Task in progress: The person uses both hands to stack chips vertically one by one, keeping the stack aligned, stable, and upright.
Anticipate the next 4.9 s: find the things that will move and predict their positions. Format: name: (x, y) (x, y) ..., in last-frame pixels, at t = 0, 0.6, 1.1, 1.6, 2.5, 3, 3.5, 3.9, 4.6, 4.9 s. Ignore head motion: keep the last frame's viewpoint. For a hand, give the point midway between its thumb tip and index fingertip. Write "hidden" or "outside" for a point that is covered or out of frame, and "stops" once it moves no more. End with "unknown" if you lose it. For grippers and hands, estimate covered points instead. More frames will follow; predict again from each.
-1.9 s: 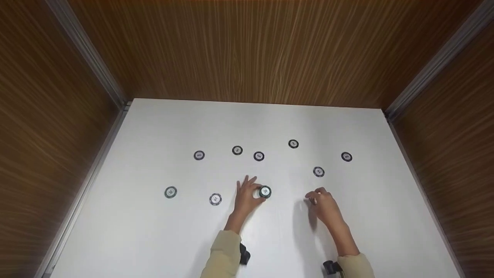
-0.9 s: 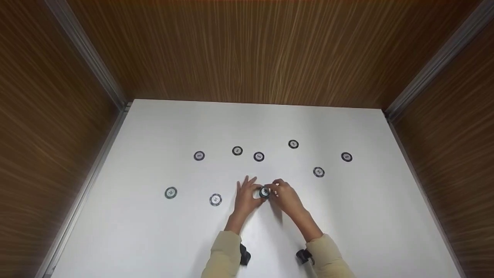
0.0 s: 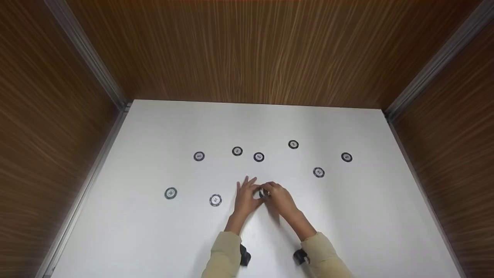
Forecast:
blue and white poker chip: (319, 172) (319, 172) (319, 172) (319, 172) (316, 173) (315, 173) (316, 175) (314, 176) (306, 179) (302, 180)
right hand: (267, 189) (267, 189) (267, 190) (267, 191) (315, 169) (318, 170) (318, 172) (317, 172) (309, 176) (303, 178)

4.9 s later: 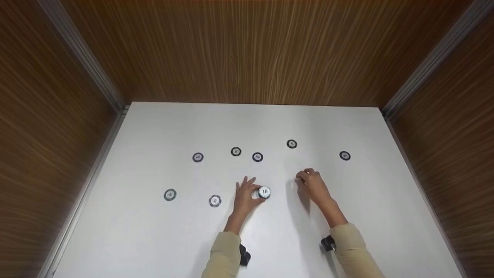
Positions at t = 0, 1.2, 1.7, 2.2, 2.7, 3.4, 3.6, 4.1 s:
blue and white poker chip: (301, 179) (269, 183) (264, 187) (263, 189) stops
right hand: (302, 177) (269, 187) (263, 190) (264, 191) (263, 191) (264, 192) (268, 187) (302, 164)

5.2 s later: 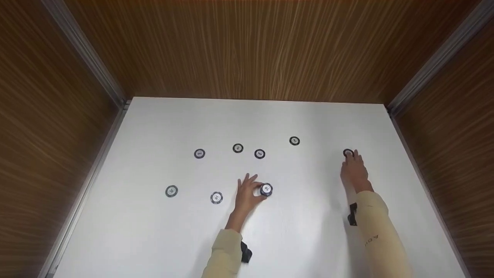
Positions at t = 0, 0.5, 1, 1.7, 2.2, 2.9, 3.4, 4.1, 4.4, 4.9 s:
dark navy poker chip: (348, 153) (344, 159) (343, 163) (344, 163) (340, 166) (322, 168) (305, 173) (280, 179) (273, 182) (268, 186)
right hand: (351, 155) (347, 157) (346, 160) (345, 159) (339, 164) (322, 165) (306, 171) (280, 181) (272, 186) (267, 188)

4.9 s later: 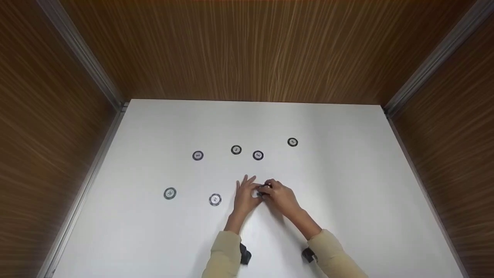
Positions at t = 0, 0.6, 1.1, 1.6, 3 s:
right hand: (266, 190) (264, 191) (264, 190) (264, 190) (269, 172)

